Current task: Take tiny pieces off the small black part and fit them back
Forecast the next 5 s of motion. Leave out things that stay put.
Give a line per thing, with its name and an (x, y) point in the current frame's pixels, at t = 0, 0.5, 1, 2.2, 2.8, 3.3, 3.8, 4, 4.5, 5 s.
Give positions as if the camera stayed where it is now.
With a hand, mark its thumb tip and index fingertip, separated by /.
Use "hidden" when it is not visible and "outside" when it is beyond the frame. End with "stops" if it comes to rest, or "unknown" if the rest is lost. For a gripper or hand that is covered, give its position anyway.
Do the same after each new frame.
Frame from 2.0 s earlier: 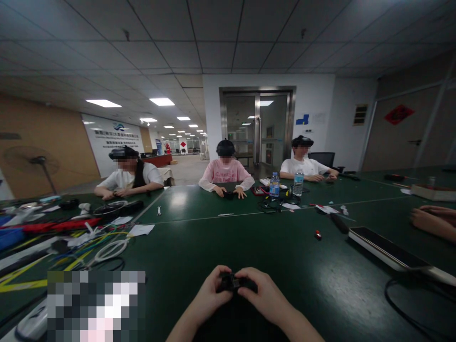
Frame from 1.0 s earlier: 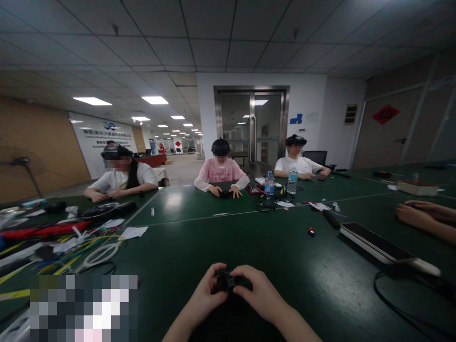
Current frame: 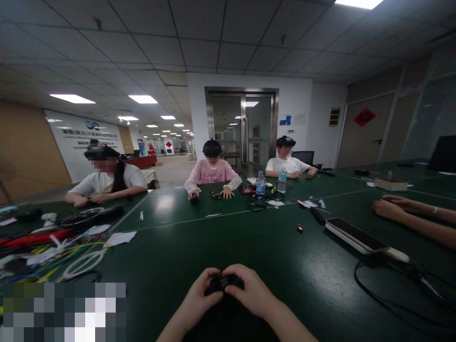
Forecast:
tiny green and silver piece: (224, 282) (224, 283) (225, 281) (223, 283) (222, 283) (223, 289) (223, 290) (223, 288) (223, 287) (235, 261)
left hand: (223, 295)/(222, 274) (223, 298)/(223, 274) (219, 291)/(221, 273) (216, 295)/(218, 277) (215, 298)/(218, 276) (215, 299)/(218, 280) (217, 304)/(220, 282) (218, 304)/(220, 282) (216, 302)/(219, 281) (216, 299)/(218, 277)
right hand: (228, 291)/(221, 277) (229, 291)/(222, 277) (232, 287)/(225, 273) (230, 288)/(223, 275) (226, 292)/(222, 282) (226, 299)/(222, 287) (226, 296)/(222, 287) (227, 296)/(222, 287) (227, 292)/(222, 284) (236, 267)/(234, 259)

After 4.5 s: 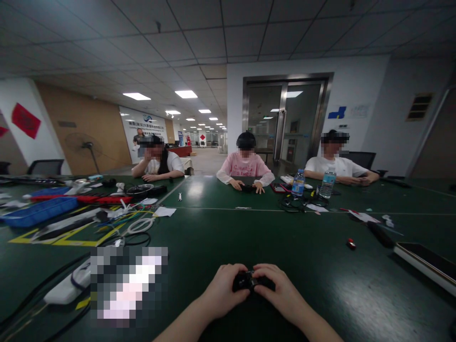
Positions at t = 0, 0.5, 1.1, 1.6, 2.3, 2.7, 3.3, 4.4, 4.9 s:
tiny green and silver piece: (253, 281) (268, 259) (276, 252) (276, 253) (259, 272) (251, 278) stops
right hand: (258, 288)/(252, 278) (269, 265)/(266, 256) (280, 257)/(276, 247) (280, 257)/(277, 248) (258, 276)/(254, 268) (255, 286)/(249, 278) (256, 288)/(250, 272) (253, 293)/(248, 285) (255, 292)/(250, 271)

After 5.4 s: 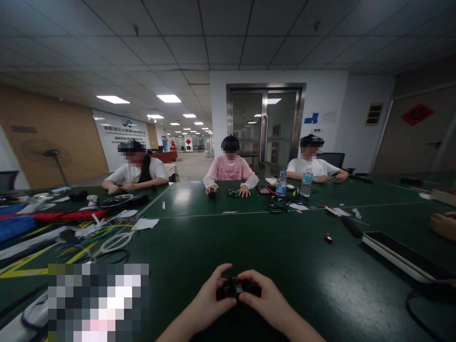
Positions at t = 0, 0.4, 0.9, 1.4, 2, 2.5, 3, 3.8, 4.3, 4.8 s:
left hand: (233, 304)/(233, 268) (236, 303)/(237, 282) (233, 305)/(235, 274) (234, 303)/(235, 280) (234, 303)/(236, 280) (233, 304)/(235, 273) (233, 304)/(237, 279) stops

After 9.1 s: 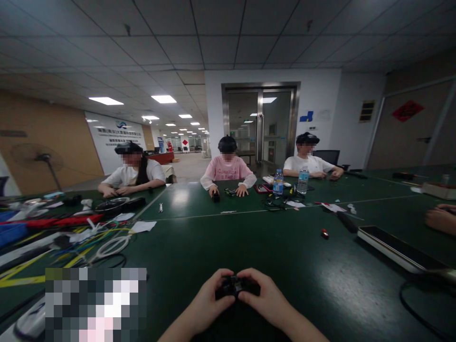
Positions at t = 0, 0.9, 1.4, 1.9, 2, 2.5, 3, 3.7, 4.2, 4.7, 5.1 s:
tiny green and silver piece: (238, 286) (238, 286) (238, 287) (238, 288) (238, 287) (238, 288) (238, 289) (240, 281) (251, 266) (259, 258) (261, 256)
right hand: (242, 296)/(236, 278) (242, 297)/(236, 279) (242, 297)/(236, 278) (241, 294)/(235, 284) (241, 294)/(235, 284) (242, 295)/(236, 283) (242, 296)/(236, 286) (244, 287)/(239, 279) (252, 272)/(249, 260) (260, 260)/(258, 251) (263, 258)/(261, 250)

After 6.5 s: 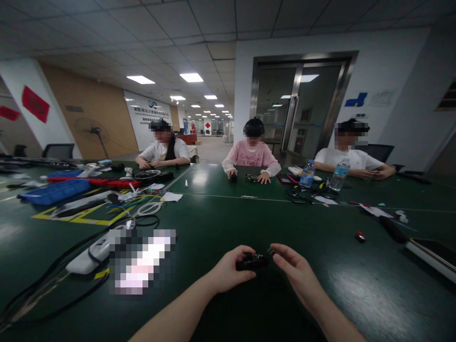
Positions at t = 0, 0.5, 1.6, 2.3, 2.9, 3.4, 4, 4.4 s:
tiny green and silver piece: (271, 251) (260, 261) (258, 267) stops
right hand: (274, 255)/(270, 246) (262, 266)/(258, 258) (261, 274)/(256, 264) (260, 268)/(257, 254) (262, 271)/(257, 254) (263, 271)/(259, 250) (263, 271)/(260, 251) (263, 273)/(257, 255)

